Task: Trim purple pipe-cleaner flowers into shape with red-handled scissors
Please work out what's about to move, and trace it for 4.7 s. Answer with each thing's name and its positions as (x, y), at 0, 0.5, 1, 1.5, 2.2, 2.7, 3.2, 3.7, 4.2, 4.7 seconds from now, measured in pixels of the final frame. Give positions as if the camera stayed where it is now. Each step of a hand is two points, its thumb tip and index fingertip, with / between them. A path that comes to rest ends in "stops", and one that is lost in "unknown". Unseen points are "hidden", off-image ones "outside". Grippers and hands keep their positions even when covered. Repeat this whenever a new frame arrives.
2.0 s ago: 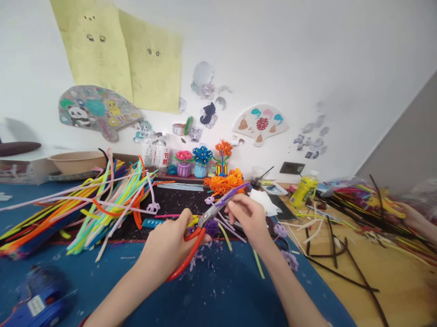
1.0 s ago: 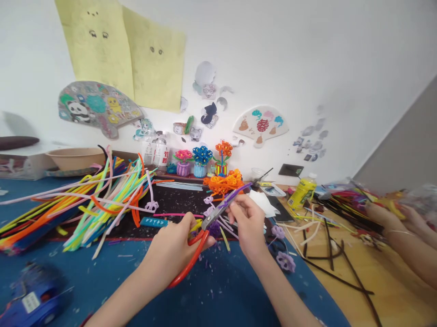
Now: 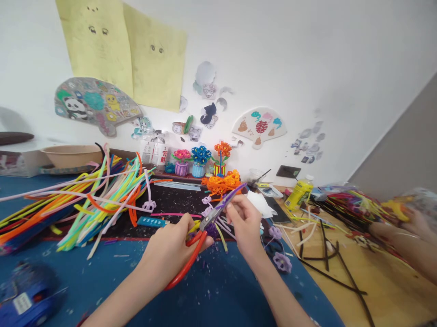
left hand: (204, 237)/(190, 238) (203, 238)/(189, 238) (207, 236)/(192, 237) (208, 238)/(195, 238) (208, 236)/(198, 230) (204, 235)/(194, 227) (205, 234)/(193, 232) (207, 236)/(195, 235) (207, 238)/(194, 240) (207, 239)/(197, 240)
right hand: (227, 203)/(227, 207) (227, 204)/(227, 208) (224, 205)/(224, 209) (222, 208)/(220, 210) (220, 209)/(219, 212) (221, 210)/(220, 211) (228, 203)/(226, 205) (227, 203)/(227, 207) (226, 203)/(226, 208) (224, 206)/(223, 210)

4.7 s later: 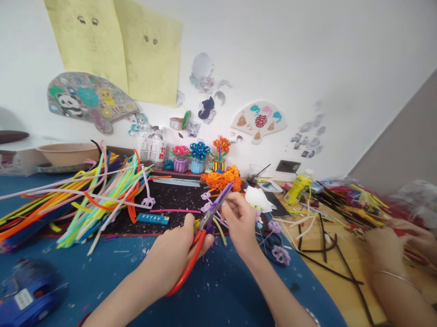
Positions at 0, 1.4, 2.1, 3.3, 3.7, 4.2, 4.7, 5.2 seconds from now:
red and yellow handled scissors: (202, 225) (200, 223) (198, 224) (195, 218) (200, 219) (193, 212) (191, 210) (183, 199)
purple pipe-cleaner flower: (218, 203) (217, 204) (215, 206) (216, 205) (217, 203) (220, 204) (218, 207) (227, 204)
left hand: (205, 234)/(196, 235) (204, 233)/(191, 232) (202, 232)/(189, 229) (198, 226)/(189, 228) (203, 228)/(193, 233) (190, 200)/(208, 237) (203, 214)/(189, 226) (172, 206)/(168, 189)
right hand: (222, 201)/(221, 206) (220, 204)/(218, 207) (220, 204)/(219, 209) (219, 202)/(219, 208) (221, 200)/(221, 205) (226, 197)/(227, 203) (225, 198)/(225, 203) (237, 192)/(238, 195)

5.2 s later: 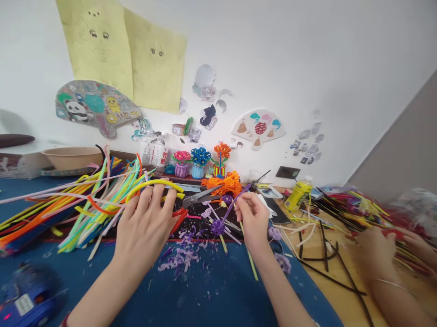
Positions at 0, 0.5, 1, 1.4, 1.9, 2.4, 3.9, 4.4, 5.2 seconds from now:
red and yellow handled scissors: (186, 204) (196, 214) (204, 222) (205, 222) (205, 224) (206, 225) (167, 203) (182, 212) (201, 224)
purple pipe-cleaner flower: (229, 210) (220, 211) (218, 211) (218, 213) (217, 215) (218, 214) (217, 248) (235, 206) (235, 209)
left hand: (174, 211)/(171, 194) (202, 223)/(192, 223) (208, 231)/(196, 232) (209, 234)/(198, 234) (205, 231)/(193, 241) (206, 241)/(196, 238) (198, 214)/(187, 214) unknown
right hand: (239, 197)/(239, 201) (228, 204)/(227, 207) (223, 211)/(221, 215) (223, 211)/(221, 214) (223, 210)/(221, 214) (223, 212)/(221, 217) (205, 231)/(201, 226) (239, 197)/(227, 205) (233, 199)/(231, 206)

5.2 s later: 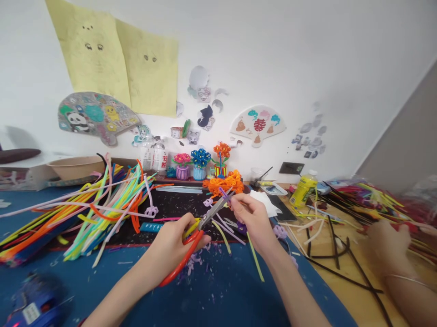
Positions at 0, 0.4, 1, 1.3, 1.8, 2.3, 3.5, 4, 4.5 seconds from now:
left hand: (207, 237)/(194, 239) (205, 237)/(187, 239) (206, 237)/(187, 239) (206, 236)/(186, 240) (203, 237)/(186, 242) (203, 235)/(188, 241) (199, 240)/(188, 242) (203, 238)/(194, 240) (196, 234)/(193, 241)
right hand: (232, 200)/(231, 207) (232, 200)/(228, 203) (231, 199)/(227, 205) (230, 200)/(226, 206) (229, 201)/(226, 207) (229, 202)/(225, 206) (226, 205)/(225, 212) (226, 205)/(224, 213) (225, 205)/(222, 208)

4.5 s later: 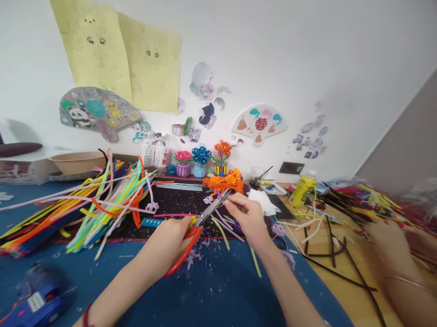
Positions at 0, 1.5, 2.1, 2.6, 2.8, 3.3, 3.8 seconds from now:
red and yellow handled scissors: (198, 223) (175, 199) (169, 197) (163, 198) (158, 198) (157, 198) (160, 201)
purple pipe-cleaner flower: (227, 204) (203, 221) (198, 209) (193, 216) (191, 217) (188, 218) (191, 238)
left hand: (196, 230)/(192, 237) (196, 210)/(192, 217) (196, 211)/(190, 208) (193, 209)/(183, 222) (190, 207)/(181, 215) (187, 205)/(180, 210) (189, 204)/(180, 215)
right hand: (225, 202)/(221, 205) (201, 227)/(198, 227) (207, 215)/(195, 206) (201, 225)/(200, 218) (201, 223)/(198, 218) (201, 231)/(188, 222) (206, 255)/(188, 256)

